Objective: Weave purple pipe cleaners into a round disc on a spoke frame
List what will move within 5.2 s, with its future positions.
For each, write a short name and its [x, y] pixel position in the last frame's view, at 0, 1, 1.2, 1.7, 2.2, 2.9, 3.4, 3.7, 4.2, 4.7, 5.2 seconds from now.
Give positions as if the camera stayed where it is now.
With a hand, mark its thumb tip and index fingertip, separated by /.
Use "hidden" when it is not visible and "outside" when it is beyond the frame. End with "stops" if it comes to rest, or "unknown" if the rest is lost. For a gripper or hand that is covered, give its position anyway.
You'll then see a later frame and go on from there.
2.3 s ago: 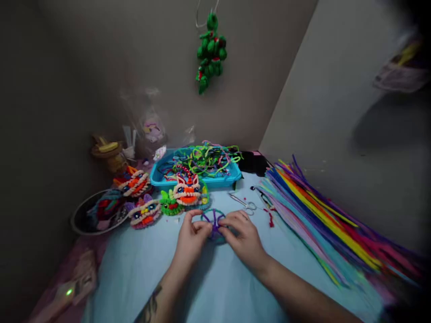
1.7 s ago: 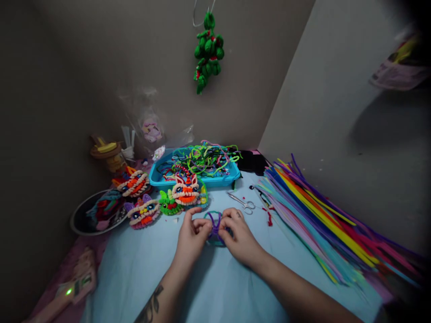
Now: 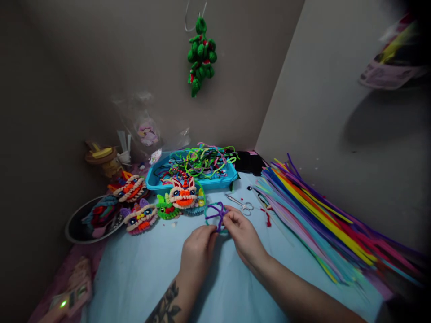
purple and teal pipe cleaner spoke frame: [215, 217] [219, 217] [220, 217] [222, 216] [212, 225] [211, 225] [219, 236] [216, 232] [212, 227] [214, 223] [214, 219]
left hand: [214, 234]/[219, 229] [217, 230]/[219, 230] [217, 230]/[215, 225] [212, 230]/[207, 217] [207, 222]/[199, 221] [209, 224]/[197, 221] [219, 235]/[211, 227] [219, 237]/[210, 226] [216, 234]/[207, 225] [210, 233]/[208, 231] [210, 229]/[200, 217]
right hand: [223, 216]/[224, 223] [225, 216]/[226, 225] [227, 216]/[225, 223] [225, 219]/[229, 227] [216, 239]/[217, 229] [225, 230]/[222, 232] [224, 224]/[223, 228] [223, 225]/[219, 226] [221, 228]/[214, 229] [218, 231]/[213, 233] [218, 229]/[212, 226]

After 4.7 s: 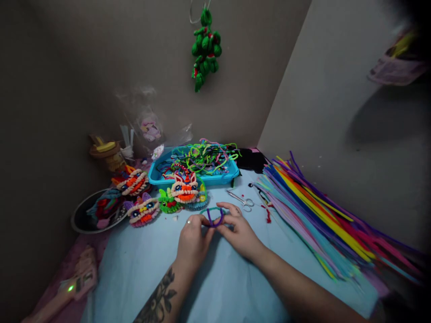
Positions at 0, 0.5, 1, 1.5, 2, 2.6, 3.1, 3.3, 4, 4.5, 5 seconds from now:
left hand: [210, 227]/[208, 225] [211, 223]/[201, 211] [211, 220]/[205, 213] [214, 220]/[202, 213] [215, 222]/[203, 214] [215, 221]/[202, 213] [218, 225]/[205, 215] [217, 226]/[204, 215] [215, 226]/[207, 214] [215, 226]/[207, 214] [209, 221]/[202, 207]
right hand: [219, 225]/[214, 226] [218, 223]/[213, 221] [220, 216]/[220, 220] [217, 226]/[217, 227] [224, 224]/[219, 225] [224, 225]/[216, 224] [223, 225]/[218, 227] [223, 226]/[220, 230] [219, 224]/[221, 229] [223, 221]/[221, 220] [224, 214]/[224, 222]

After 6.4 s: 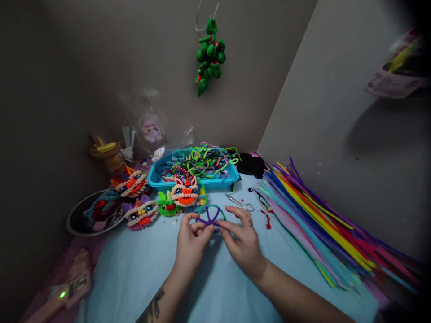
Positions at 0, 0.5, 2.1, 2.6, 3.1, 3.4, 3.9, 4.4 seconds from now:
purple and teal pipe cleaner spoke frame: [211, 218] [213, 218] [222, 207] [220, 209] [220, 215] [224, 210] [216, 217] [213, 217]
right hand: [225, 227]/[217, 223] [221, 227]/[216, 227] [231, 209]/[229, 215] [226, 212]/[226, 218] [230, 214]/[228, 222] [230, 213]/[230, 218] [221, 219]/[223, 227] [222, 220]/[220, 222]

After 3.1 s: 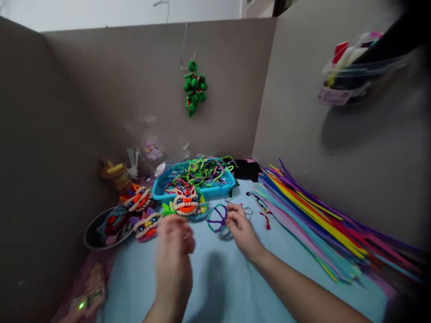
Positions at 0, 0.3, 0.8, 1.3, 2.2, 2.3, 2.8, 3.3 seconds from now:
purple and teal pipe cleaner spoke frame: [218, 219] [222, 215] [216, 222] [213, 222] [216, 221] [213, 221] [204, 217] [203, 218]
left hand: [179, 230]/[185, 227] [222, 222]/[221, 230] [216, 231]/[218, 231] [213, 228]/[216, 233] [215, 228]/[216, 235] [214, 227]/[214, 236] [200, 219]/[201, 230] [199, 220]/[201, 228]
right hand: [226, 217]/[227, 225] [227, 217]/[228, 222] [220, 223]/[223, 231] [221, 224]/[220, 226] [220, 227]/[223, 232] [219, 228]/[220, 231] [287, 192]/[284, 193] [250, 203]/[249, 204]

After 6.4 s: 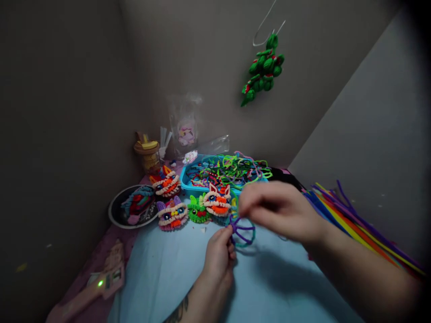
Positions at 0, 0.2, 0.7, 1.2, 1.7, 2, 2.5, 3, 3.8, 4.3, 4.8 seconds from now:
purple and teal pipe cleaner spoke frame: [242, 231] [244, 232] [243, 233] [243, 233] [248, 234] [248, 234] [217, 203] [225, 213] [232, 216] [231, 217] [200, 199]
light purple pipe cleaner: hidden hidden hidden hidden [227, 126] [250, 139] [262, 171] [258, 224] [281, 240] [281, 237] [245, 210]
left hand: [233, 223]/[230, 236] [235, 225]/[229, 238] [235, 225]/[229, 239] [234, 225]/[229, 240] [239, 226]/[230, 240] [239, 226]/[231, 238] [231, 219]/[222, 211] [239, 223]/[228, 216] [249, 230]/[238, 226] [248, 229]/[237, 228] [215, 209]/[206, 204]
right hand: [242, 207]/[241, 217] [231, 177]/[227, 180] [204, 179]/[204, 180] [202, 165]/[205, 165] [231, 133]/[231, 129] [256, 141]/[257, 139] [272, 181]/[273, 187] [267, 229]/[262, 221] [255, 256]/[253, 246] [259, 263]/[257, 251] [269, 230]/[269, 234]

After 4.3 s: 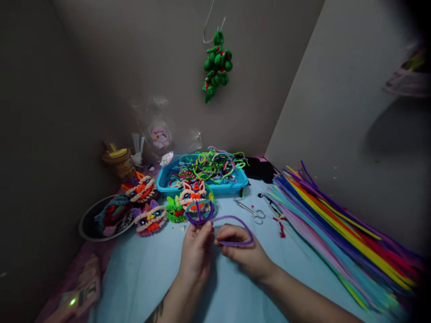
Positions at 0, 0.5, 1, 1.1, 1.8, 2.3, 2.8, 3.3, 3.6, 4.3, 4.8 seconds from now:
purple and teal pipe cleaner spoke frame: [199, 213] [167, 201] [182, 201] [187, 203] [207, 209] [225, 218] [218, 218] [223, 225] [223, 224] [220, 223] [218, 221]
light purple pipe cleaner: [242, 223] [214, 204] [220, 211] [223, 209] [235, 224] [248, 242] [244, 248] [251, 266] [247, 267] [246, 268] [241, 271]
left hand: [213, 222]/[207, 222] [183, 208]/[176, 204] [192, 212]/[188, 210] [194, 213]/[190, 210] [213, 221]/[210, 221] [222, 228]/[218, 224] [218, 224]/[211, 217] [222, 230]/[217, 219] [222, 229]/[216, 218] [220, 230]/[218, 222] [218, 235]/[224, 225]
right hand: [221, 252]/[219, 241] [237, 218]/[238, 222] [249, 212]/[244, 216] [249, 213]/[243, 212] [236, 223]/[231, 224] [235, 221]/[235, 223] [231, 225]/[230, 227] [233, 228]/[230, 230] [234, 228]/[231, 233] [233, 230]/[231, 236] [231, 235]/[231, 245]

